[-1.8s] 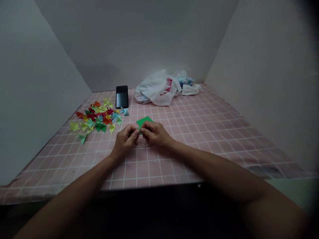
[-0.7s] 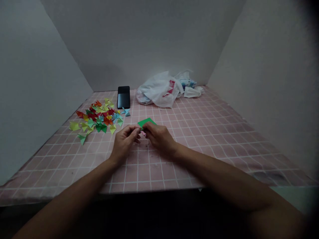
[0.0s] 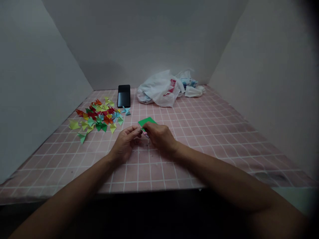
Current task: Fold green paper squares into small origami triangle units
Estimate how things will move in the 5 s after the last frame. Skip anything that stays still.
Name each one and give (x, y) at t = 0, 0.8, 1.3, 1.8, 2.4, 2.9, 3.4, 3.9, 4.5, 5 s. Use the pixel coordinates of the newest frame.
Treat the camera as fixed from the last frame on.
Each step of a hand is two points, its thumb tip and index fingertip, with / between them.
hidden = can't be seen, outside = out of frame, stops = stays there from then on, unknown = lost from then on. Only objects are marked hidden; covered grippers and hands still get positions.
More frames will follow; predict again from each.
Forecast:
left hand: (143, 129)/(141, 133) (142, 130)/(140, 131) (143, 132)/(140, 134) (145, 135)/(142, 138) (141, 128)/(139, 129) (143, 130)/(141, 132) (144, 131)/(141, 133) (138, 128)/(136, 128) (140, 128)/(138, 129) (139, 126)/(139, 129)
right hand: (145, 132)/(143, 133) (143, 129)/(144, 132) (145, 130)/(146, 134) (151, 126)/(152, 129) (145, 130)/(145, 131) (145, 131)/(141, 131) (144, 131)/(143, 134) (142, 132)/(141, 136) (143, 133)/(143, 133) (144, 131)/(146, 133)

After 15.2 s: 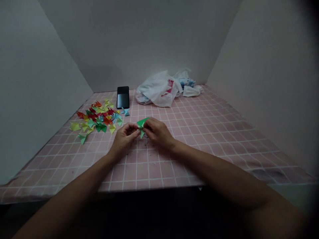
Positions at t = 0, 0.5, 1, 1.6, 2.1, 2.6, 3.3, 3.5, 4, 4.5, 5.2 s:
light green folded origami piece: (142, 132) (137, 131) (103, 134) (98, 134) (101, 133) (100, 134) (144, 128) (144, 126) (143, 129) stops
left hand: (141, 131)/(138, 129) (136, 129)/(133, 129) (99, 134)/(100, 133) (95, 136)/(96, 133) (98, 133)/(99, 138) (95, 132)/(96, 137) (141, 122)/(140, 125) (140, 121)/(140, 122) (142, 126)/(141, 126) (140, 124)/(141, 128) (142, 126)/(142, 129)
right hand: (144, 129)/(145, 131) (144, 124)/(147, 127) (146, 124)/(148, 126) (149, 120)/(151, 123) (149, 120)/(151, 123) (149, 121)/(150, 124) (142, 125)/(146, 126) (144, 123)/(147, 125) (143, 128)/(145, 129) stops

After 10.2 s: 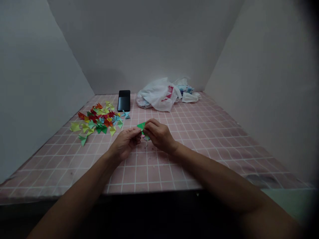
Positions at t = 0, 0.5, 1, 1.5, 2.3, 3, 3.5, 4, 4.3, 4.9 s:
left hand: (143, 130)/(139, 135) (144, 129)/(139, 134) (145, 131)/(142, 130) (142, 130)/(140, 132) (144, 131)/(140, 133) (145, 132)/(140, 133) (142, 130)/(138, 128) (143, 129)/(140, 133) (143, 130)/(142, 131) (143, 131)/(142, 131)

